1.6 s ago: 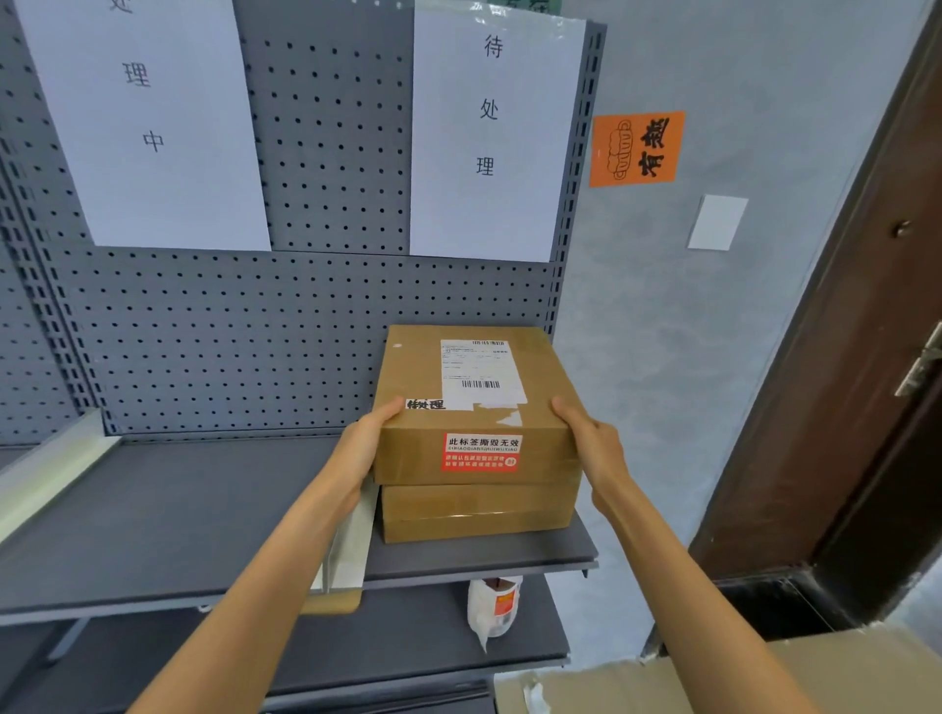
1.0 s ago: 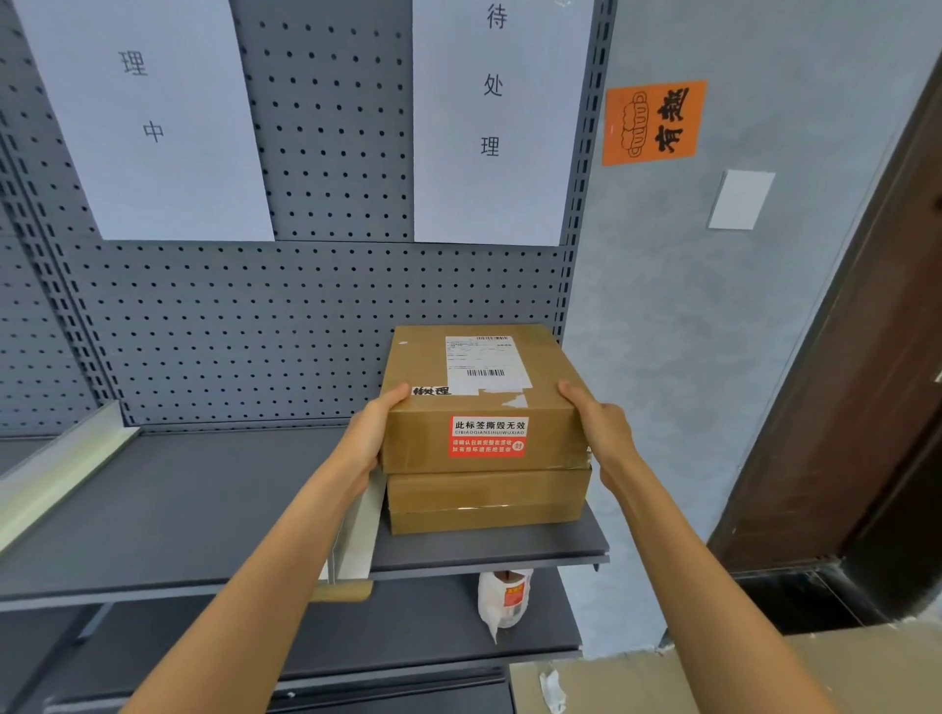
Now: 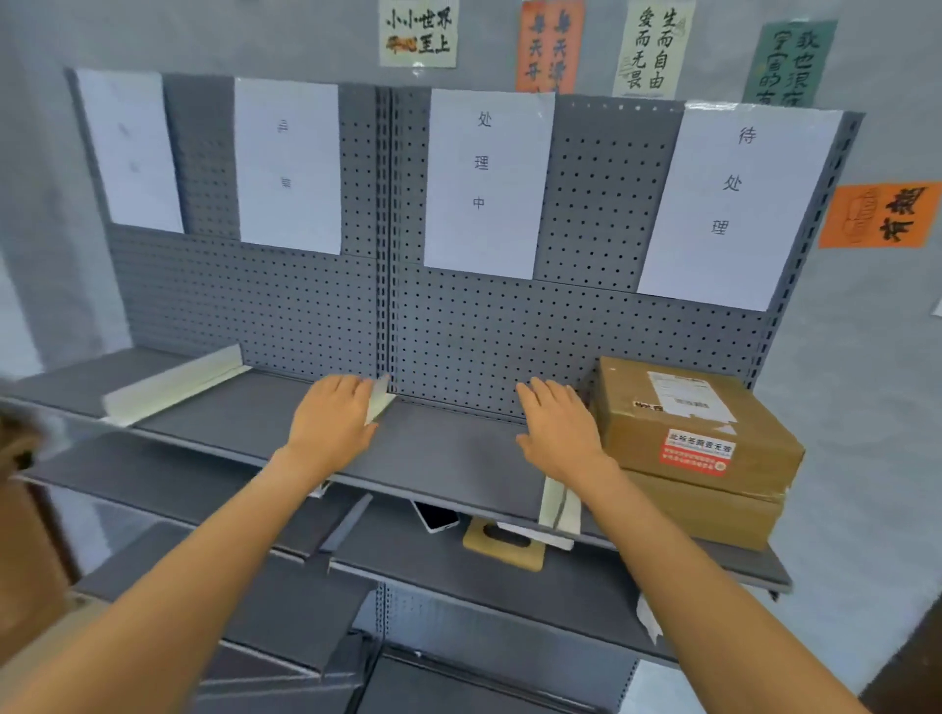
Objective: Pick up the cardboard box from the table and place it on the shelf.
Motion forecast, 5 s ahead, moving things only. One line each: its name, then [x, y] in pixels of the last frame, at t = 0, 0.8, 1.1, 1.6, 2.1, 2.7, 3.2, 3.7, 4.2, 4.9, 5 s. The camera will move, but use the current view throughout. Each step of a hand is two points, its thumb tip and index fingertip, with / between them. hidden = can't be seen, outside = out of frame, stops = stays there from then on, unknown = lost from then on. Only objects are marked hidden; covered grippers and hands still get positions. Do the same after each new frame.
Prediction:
left hand: [380, 417]/[369, 374] outside outside outside outside outside outside outside outside outside outside
right hand: [517, 428]/[522, 376] [15, 505]/[26, 432] outside outside outside outside outside outside outside outside outside

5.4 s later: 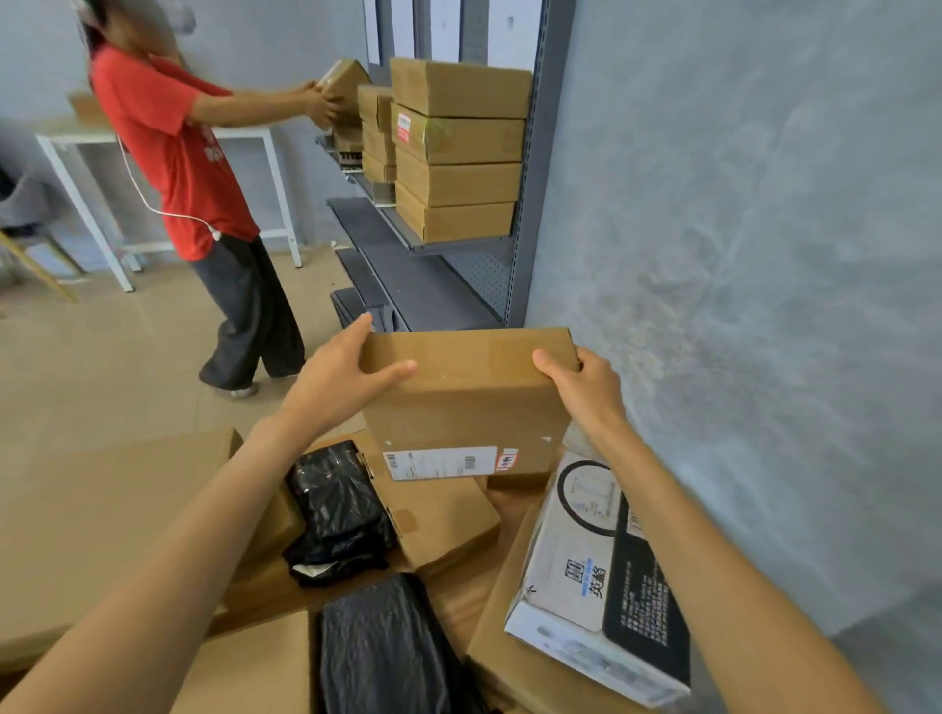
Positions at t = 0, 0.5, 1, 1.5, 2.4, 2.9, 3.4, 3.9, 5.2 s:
cardboard box with corner shipping label: [467, 403] [473, 418] [478, 432] [512, 352] [536, 338] [686, 497] hidden hidden hidden
left hand: [417, 363]/[371, 318] [434, 384]/[408, 320] [479, 383]/[463, 306] [428, 348]/[376, 300] [410, 365]/[425, 371] [454, 491]/[501, 479] unknown
right hand: [537, 349]/[545, 354] [551, 351]/[559, 357] [522, 427]/[542, 347] [597, 350]/[608, 335] [701, 376]/[645, 368] outside/[898, 614] unknown

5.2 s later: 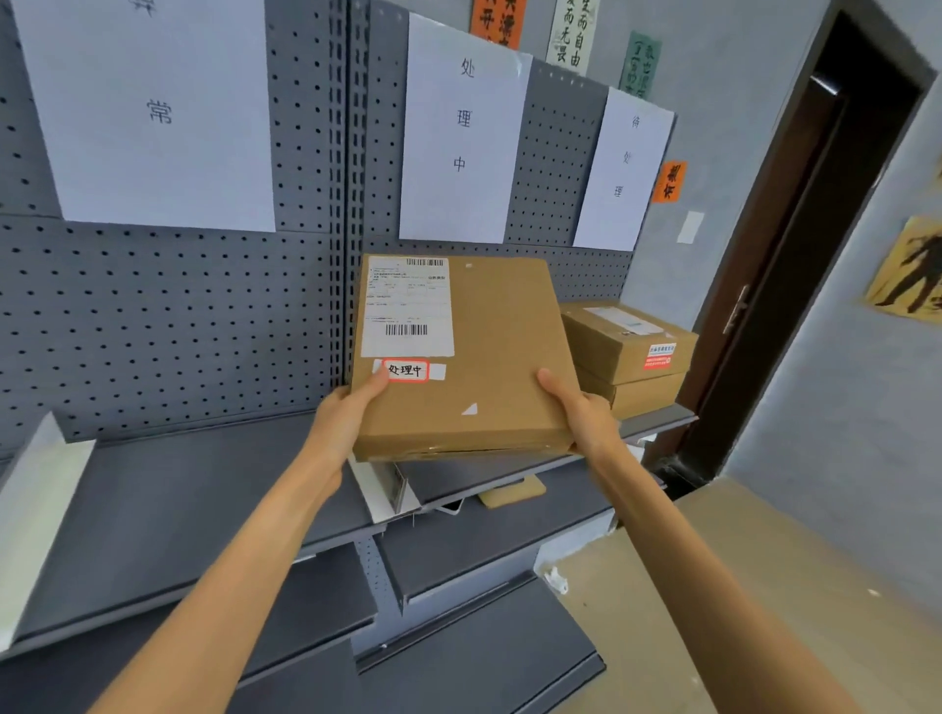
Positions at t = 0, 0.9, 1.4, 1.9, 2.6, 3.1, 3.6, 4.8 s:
cardboard box with corner shipping label: [462, 356] [493, 371] [487, 391] [489, 395] [519, 399] [519, 399] hidden hidden
left hand: [387, 363]/[378, 377] [434, 376]/[407, 396] [424, 394]/[409, 409] [423, 398]/[407, 410] [301, 441]/[262, 423] unknown
right hand: [540, 371]/[542, 394] [522, 368]/[523, 382] [507, 382]/[507, 401] [503, 385]/[510, 400] [416, 394]/[411, 358] outside unknown

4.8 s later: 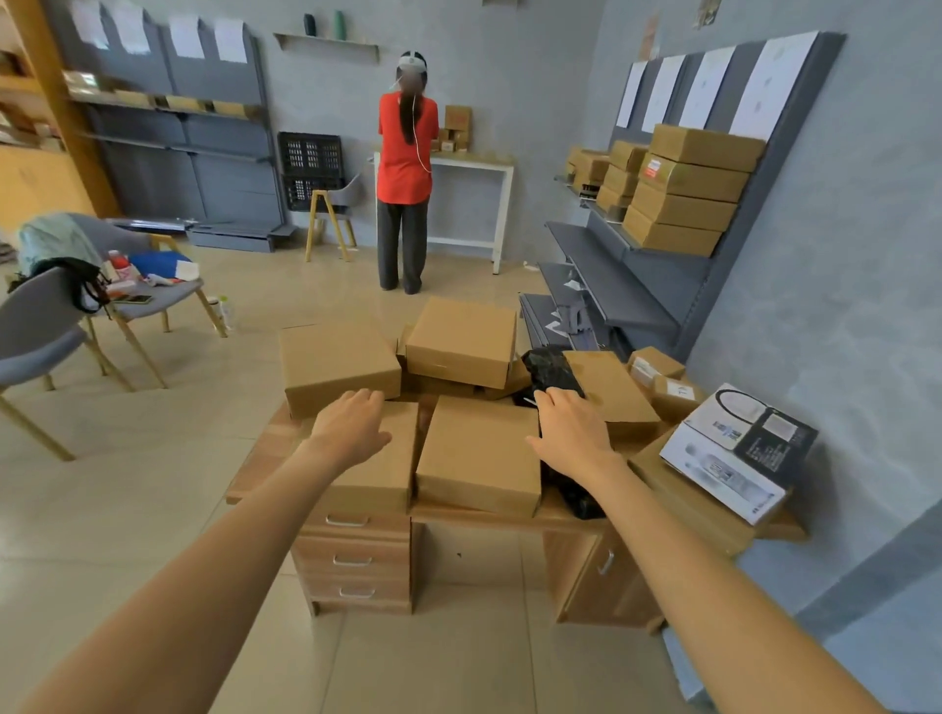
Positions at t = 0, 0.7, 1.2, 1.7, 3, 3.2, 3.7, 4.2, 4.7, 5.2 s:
cardboard box with central shipping label: [462, 340] [462, 340] [463, 338] [466, 331] [465, 299] [460, 305] [496, 285] [526, 247] [609, 254] [798, 271]
left hand: [391, 427]/[380, 396] [394, 368]/[389, 350] [418, 359]/[408, 342] [430, 339]/[417, 326] [445, 261]/[440, 256] [452, 265]/[452, 251] [447, 243]/[417, 223] [457, 232]/[473, 259] [531, 247]/[540, 266] [664, 252]/[678, 282]
right hand: [523, 433]/[534, 391] [492, 376]/[507, 359] [493, 371]/[521, 360] [497, 346]/[507, 351] [524, 261]/[548, 277] [497, 292]/[523, 261] [533, 270]/[554, 277] [571, 254]/[575, 273] [657, 273]/[675, 289] [877, 334]/[893, 354]

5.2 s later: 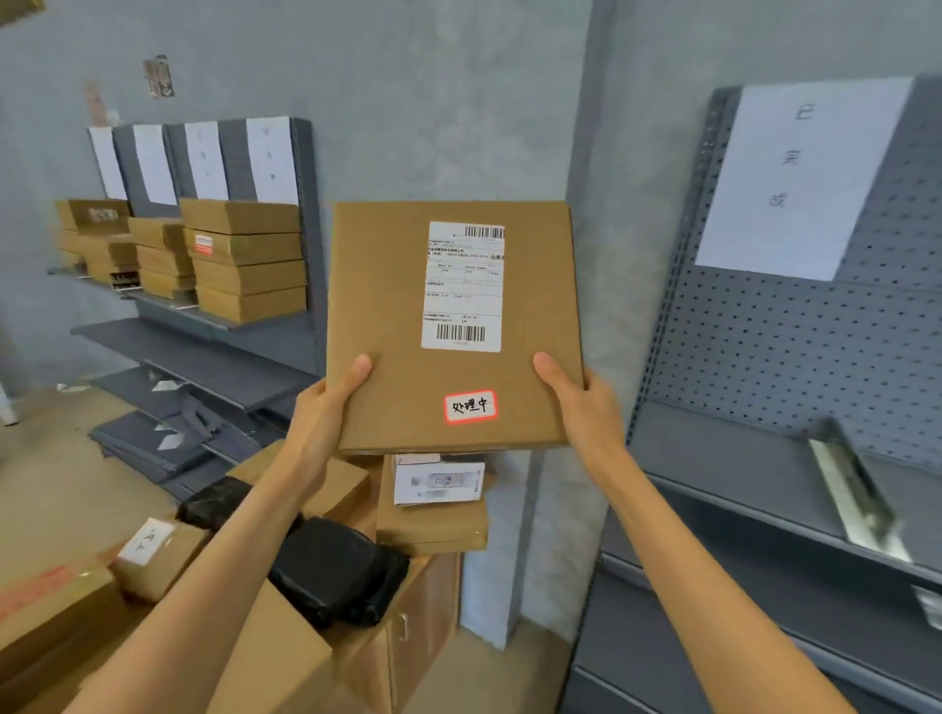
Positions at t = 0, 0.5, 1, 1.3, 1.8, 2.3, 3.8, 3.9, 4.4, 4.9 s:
cardboard box with central shipping label: [453, 327] outside hidden hidden outside outside outside outside outside outside
left hand: [365, 359]/[371, 371] [727, 446]/[692, 455] outside outside outside outside outside outside outside outside
right hand: [534, 358]/[542, 364] outside unknown

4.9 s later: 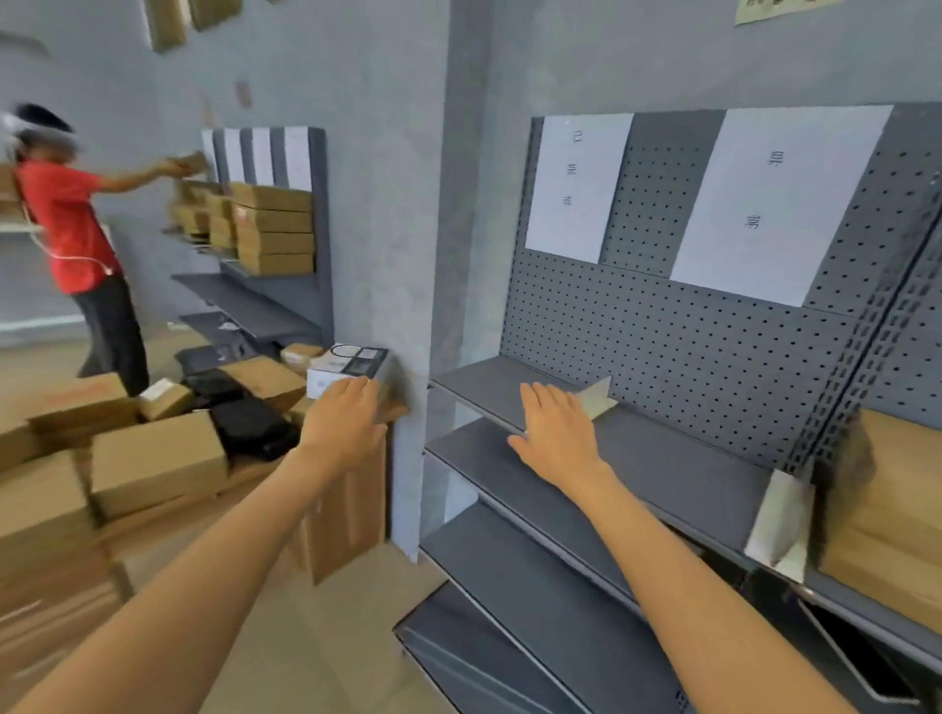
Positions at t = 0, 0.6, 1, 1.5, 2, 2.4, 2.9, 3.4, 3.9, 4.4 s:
cardboard box with shipping label and small sticker: [15, 442] [15, 442] [15, 442] [15, 442] [15, 442] [15, 442] [15, 442] outside outside outside
left hand: [385, 421]/[374, 386] [91, 478]/[67, 435] [6, 481]/outside outside outside outside outside outside outside outside
right hand: [504, 428]/[524, 376] [258, 436]/[270, 389] [173, 428]/[183, 381] [108, 408]/[111, 366] [66, 419]/[64, 393] [26, 430]/[27, 407] [22, 435]/[32, 417] [1, 440]/[18, 432] outside outside

